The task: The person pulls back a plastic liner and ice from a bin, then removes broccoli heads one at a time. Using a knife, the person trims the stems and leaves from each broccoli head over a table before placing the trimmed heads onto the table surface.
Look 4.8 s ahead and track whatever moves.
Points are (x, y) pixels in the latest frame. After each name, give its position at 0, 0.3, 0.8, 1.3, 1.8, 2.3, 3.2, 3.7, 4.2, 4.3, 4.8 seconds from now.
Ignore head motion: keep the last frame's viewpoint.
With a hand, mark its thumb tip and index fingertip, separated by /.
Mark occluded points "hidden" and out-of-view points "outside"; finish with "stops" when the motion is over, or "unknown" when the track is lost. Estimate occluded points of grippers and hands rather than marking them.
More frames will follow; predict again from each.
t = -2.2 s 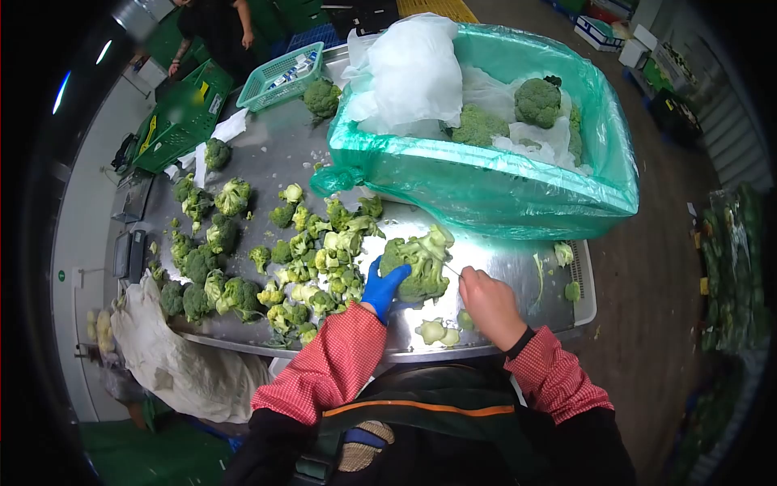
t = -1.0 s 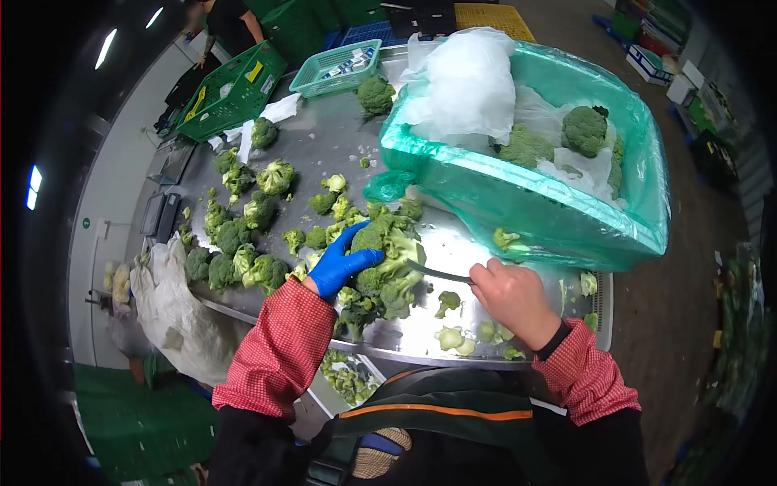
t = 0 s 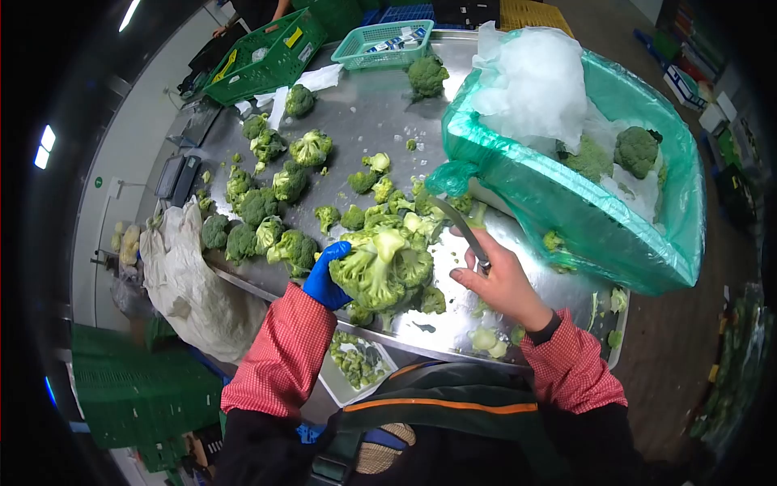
curved knife: (465, 231) (447, 223) (436, 266) (515, 289) (570, 305) (608, 316) (548, 272) (532, 235) (469, 230) (453, 230) (481, 259)
broccoli head: (380, 266) (395, 287) (396, 286) (301, 218) hidden hidden hidden hidden (259, 205) stops
broccoli head: (636, 149) (636, 149) (636, 149) (636, 149) (636, 149) (642, 141) (513, 277) (492, 247) (350, 223) (344, 226) (404, 238)
left hand: (344, 246)/(376, 241) (368, 268)/(393, 250) (367, 279)/(390, 248) (273, 215)/(292, 208) (587, 119)/(587, 109) (656, 156)/(644, 125) (510, 256)/(521, 255) (478, 261)/(466, 219) (331, 228)/(335, 206) (320, 234)/(327, 205) (402, 261)/(384, 208)
right hand: (453, 275)/(461, 234) (434, 266)/(438, 219) (469, 273)/(469, 264) (467, 279)/(469, 270) (548, 310)/(550, 305) (609, 329)/(610, 328) (567, 290)/(573, 285) (523, 266)/(534, 238) (454, 263)/(452, 242) (447, 259)/(445, 241) (482, 270)/(488, 260)

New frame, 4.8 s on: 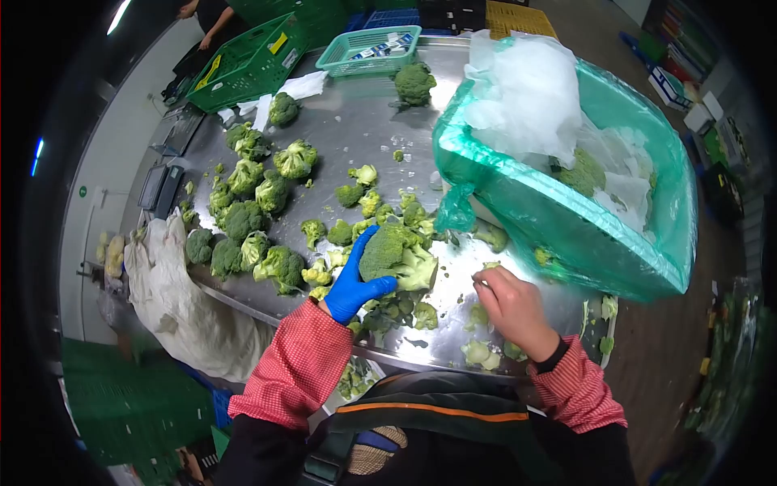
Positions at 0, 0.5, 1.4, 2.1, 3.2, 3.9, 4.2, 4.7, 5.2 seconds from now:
curved knife: (476, 279) (513, 298) hidden (455, 315) (464, 272) (456, 275) (436, 270) (439, 286) (440, 305)
broccoli head: (396, 258) (434, 276) (404, 290) (415, 326) (408, 284) (266, 226) (360, 267) (392, 257) (437, 285)
left hand: (396, 283)/(374, 227) (437, 315)/(418, 233) (396, 321)/(383, 262) (379, 312)/(412, 290) (413, 322)/(387, 249) (251, 232)/(262, 224) (335, 270)/(350, 240) (402, 276)/(376, 234) (446, 312)/(426, 254)
right hand: (477, 291)/(483, 280) (523, 309)/(528, 304) (485, 302)/(492, 296) (488, 319)/(495, 313) (434, 320)/(443, 306) (447, 309)/(447, 304) (445, 290)/(449, 283) (477, 297)/(479, 294) (471, 310)/(465, 284)

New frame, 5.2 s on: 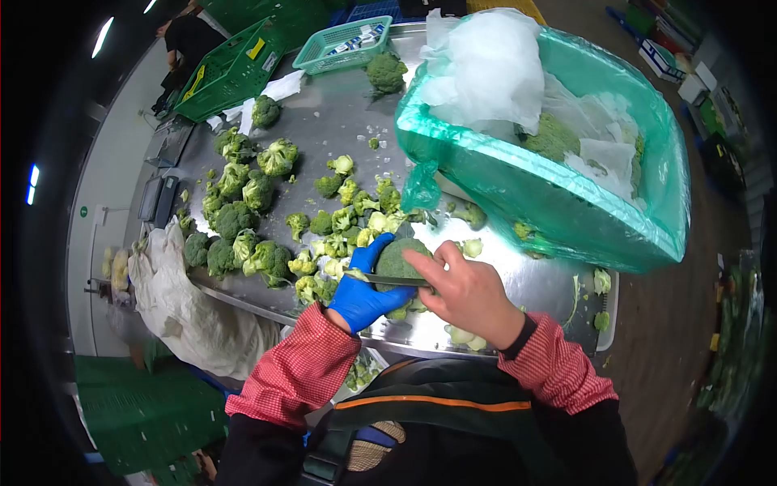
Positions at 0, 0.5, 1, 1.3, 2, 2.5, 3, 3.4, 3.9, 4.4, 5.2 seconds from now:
curved knife: (398, 281) (449, 275) (414, 278) (393, 279) (381, 247) (373, 226) (342, 242) (371, 229) (374, 272) (399, 269) (418, 277)
broccoli head: (403, 264) (389, 261) (361, 270) (340, 265) (343, 270) (310, 272) (344, 272) (353, 263) (341, 273) (218, 224) hidden
trimmed broccoli head: (268, 261) (268, 261) (268, 261) (268, 261) (268, 261) (268, 261) (268, 261) (268, 261) (268, 261) (268, 261) (215, 215)
small trimmed broccoli head: (245, 247) (245, 247) (245, 247) (245, 247) (245, 247) (245, 247) (245, 247) (245, 247) (245, 247) (227, 240) (199, 230)
small dark broccoli head: (221, 256) (221, 256) (221, 256) (221, 256) (221, 256) (221, 256) (221, 256) (221, 256) (221, 256) (221, 256) (194, 249)
left hand: (410, 289)/(388, 233) (378, 272)/(381, 247) (359, 294)/(341, 253) (344, 291)/(307, 243) (340, 296)/(315, 244) (334, 284)/(336, 256) (314, 267)/(345, 261) (359, 287)/(333, 243) (308, 287)/(334, 260) (205, 235)/(222, 228) (234, 203)/(215, 184)
right hand: (431, 285)/(421, 258) (479, 295)/(478, 284) (486, 278)/(488, 273) (422, 291)/(427, 285) (356, 263)/(362, 235) (368, 260)/(378, 242) (349, 277)/(345, 238) (371, 255)/(376, 261) (408, 277)/(414, 272) (410, 281)/(416, 279) (419, 290)/(425, 289)

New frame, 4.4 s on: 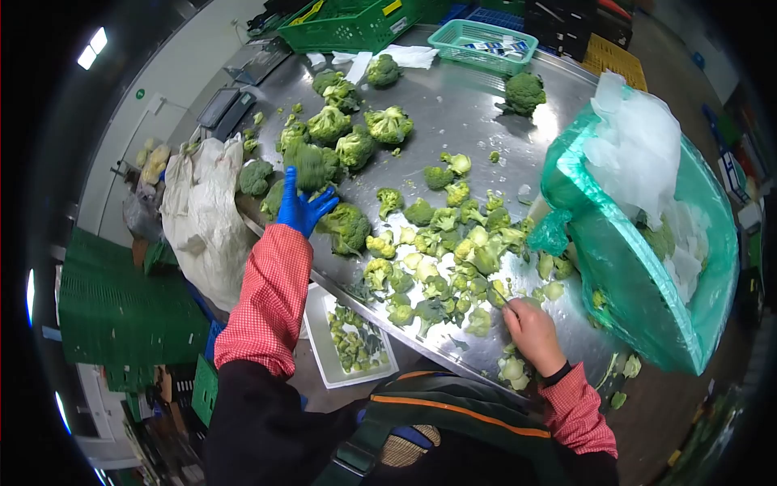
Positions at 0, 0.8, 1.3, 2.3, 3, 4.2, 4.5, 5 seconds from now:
curved knife: (501, 298) (506, 308) (547, 320) (629, 343) (574, 330) (523, 310) (518, 307) (575, 315)
broccoli head: (658, 241) (658, 241) (658, 242) (609, 271) (552, 324) (470, 277) (474, 281) (380, 195)
trimmed broccoli head: (345, 227) (299, 152) hidden hidden hidden hidden hidden hidden
small trimmed broccoli head: (303, 184) (276, 161) hidden hidden hidden hidden hidden hidden
small dark broccoli head: (276, 200) (261, 179) (263, 184) (267, 195) stops
left hand: (295, 172)/(311, 172) (325, 150)/(311, 120) (664, 244)/(693, 258) (613, 267)/(613, 264) (547, 338)/(550, 322) (461, 287)/(452, 257) (465, 290)/(447, 252) (373, 183)/(392, 194)
right hand: (509, 313)/(512, 312) (504, 322)/(508, 322) (566, 349)/(568, 348) (618, 361)/(612, 356) (580, 348)/(586, 348) (536, 332)/(549, 326) (514, 318)/(529, 307) (565, 335)/(557, 337)

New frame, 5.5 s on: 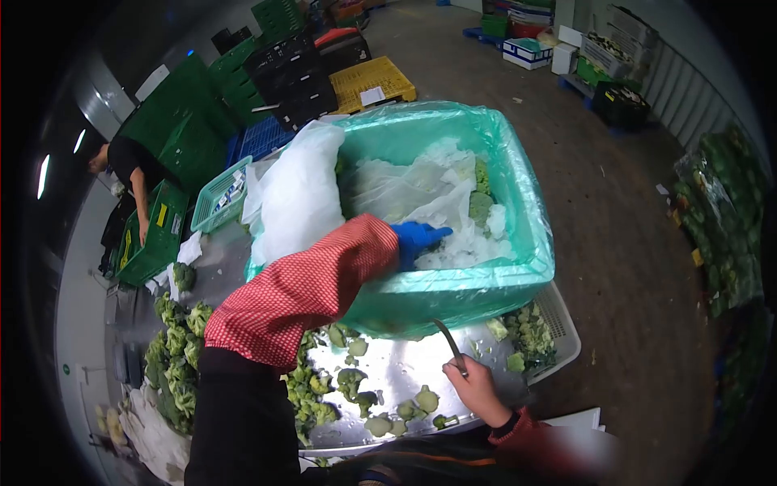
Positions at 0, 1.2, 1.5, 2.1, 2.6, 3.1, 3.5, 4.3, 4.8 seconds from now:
curved knife: (453, 346) (435, 341) (319, 379) (319, 389) (305, 407) (294, 396) (310, 380) (273, 386) (247, 389)
broccoli head: (427, 247) (316, 302) (299, 385) (304, 397) (263, 400) (251, 413) (244, 421) (216, 416) (233, 410)
left hand: (418, 272)/(449, 232) (288, 294)/(326, 280) (277, 381)/(301, 372) (290, 396)/(302, 381) (261, 404)/(253, 381) (255, 417)/(238, 395) (237, 423)/(240, 404) (238, 433)/(203, 408) (252, 424)/(227, 394)
right hand: (446, 367)/(451, 367) (436, 368)/(433, 366) (354, 393)/(346, 388) (346, 400)/(346, 396) (326, 409)/(329, 405) (309, 410)/(317, 408) (318, 391)/(323, 388) (295, 412)/(303, 407) (251, 411)/(247, 387)

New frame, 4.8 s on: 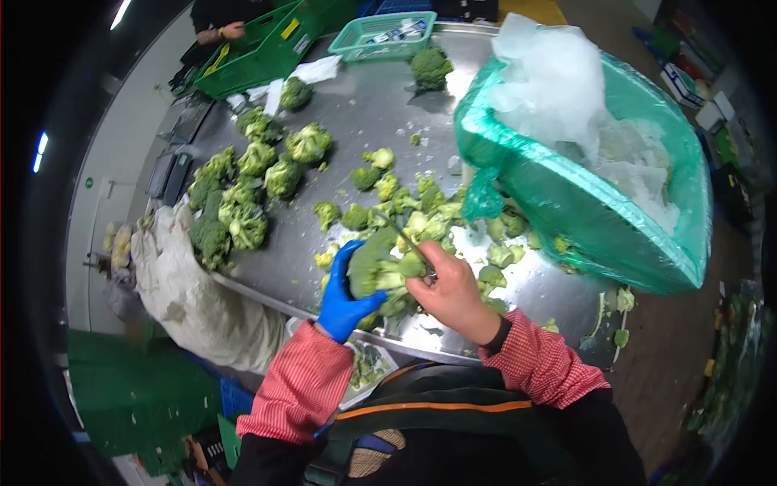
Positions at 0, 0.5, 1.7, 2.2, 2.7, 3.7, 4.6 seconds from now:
curved knife: (413, 247) (490, 271) (622, 287) (625, 305) (626, 304) (666, 295) (553, 299)
broccoli head: (382, 270) (283, 232) stops
leafy broccoli head: hidden hidden (685, 200) (663, 182) (664, 179) (704, 158) (530, 276)
translucent white liner sheet: (631, 164) (631, 164) (612, 140) (615, 112) stops
left hand: (385, 296)/(357, 242) (399, 169)/(401, 154) (658, 124)/(675, 127) (658, 215)/(659, 187) (668, 212)/(661, 176) (672, 113)/(676, 130) (527, 267)/(504, 251)
right hand: (404, 279)/(413, 243) (492, 302)/(499, 293) (622, 305)/(619, 304) (621, 315)/(619, 314) (625, 320)/(616, 320) (648, 303)/(655, 290) (556, 315)/(561, 316)

